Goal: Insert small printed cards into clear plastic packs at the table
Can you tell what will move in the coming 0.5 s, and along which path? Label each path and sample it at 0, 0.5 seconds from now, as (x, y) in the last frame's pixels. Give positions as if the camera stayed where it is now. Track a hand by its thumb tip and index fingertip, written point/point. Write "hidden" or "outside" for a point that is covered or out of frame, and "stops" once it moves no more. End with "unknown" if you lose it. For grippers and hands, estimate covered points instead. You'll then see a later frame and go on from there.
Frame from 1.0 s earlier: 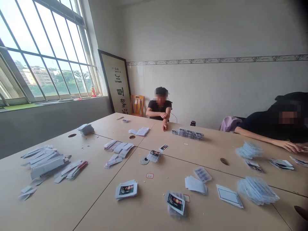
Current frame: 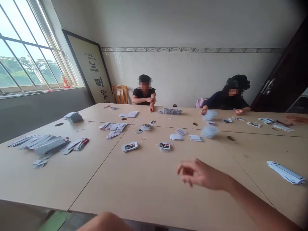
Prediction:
left hand: (156, 209)/(158, 192) (165, 144)/(167, 139)
right hand: (182, 174)/(182, 171) (165, 149)/(165, 141)

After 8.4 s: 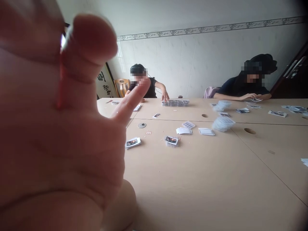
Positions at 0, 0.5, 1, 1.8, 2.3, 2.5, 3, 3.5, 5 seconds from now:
small printed picture card: (172, 140) (172, 140) (170, 139) (172, 135) (170, 133) stops

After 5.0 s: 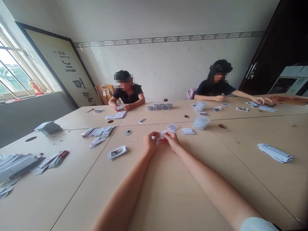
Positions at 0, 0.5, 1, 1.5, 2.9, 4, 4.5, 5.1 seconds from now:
left hand: (159, 133)/(158, 133) (155, 131)/(155, 132) (152, 130)/(151, 131) (150, 130)/(150, 131) (148, 130)/(148, 131) stops

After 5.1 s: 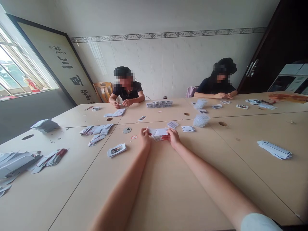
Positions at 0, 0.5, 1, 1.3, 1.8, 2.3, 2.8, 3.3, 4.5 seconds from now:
small printed picture card: (152, 132) (150, 128) (150, 125) (155, 127) (156, 127) (159, 129) (158, 130) (158, 133) (163, 134)
clear plastic pack: (157, 139) (157, 139) (157, 139) (157, 139) (157, 139) (157, 139) (163, 135) (164, 135) (164, 138)
small white card: (161, 132) (163, 128) (165, 124) (172, 126) (170, 128) (171, 128) stops
left hand: (148, 127)/(147, 128) (147, 126)/(148, 127) (148, 124)/(153, 128) (154, 126)/(157, 129) (155, 127)/(155, 129) (159, 130)/(158, 129) (160, 131)/(160, 131) (158, 133)/(159, 131) (163, 135)/(164, 130)
right hand: (166, 126)/(163, 130) (167, 126)/(165, 129) (170, 125)/(168, 126) (177, 123)/(176, 125) (174, 125)/(175, 125) (164, 125)/(163, 132) (161, 127)/(161, 131) (159, 129)/(160, 132) (165, 130)/(165, 133)

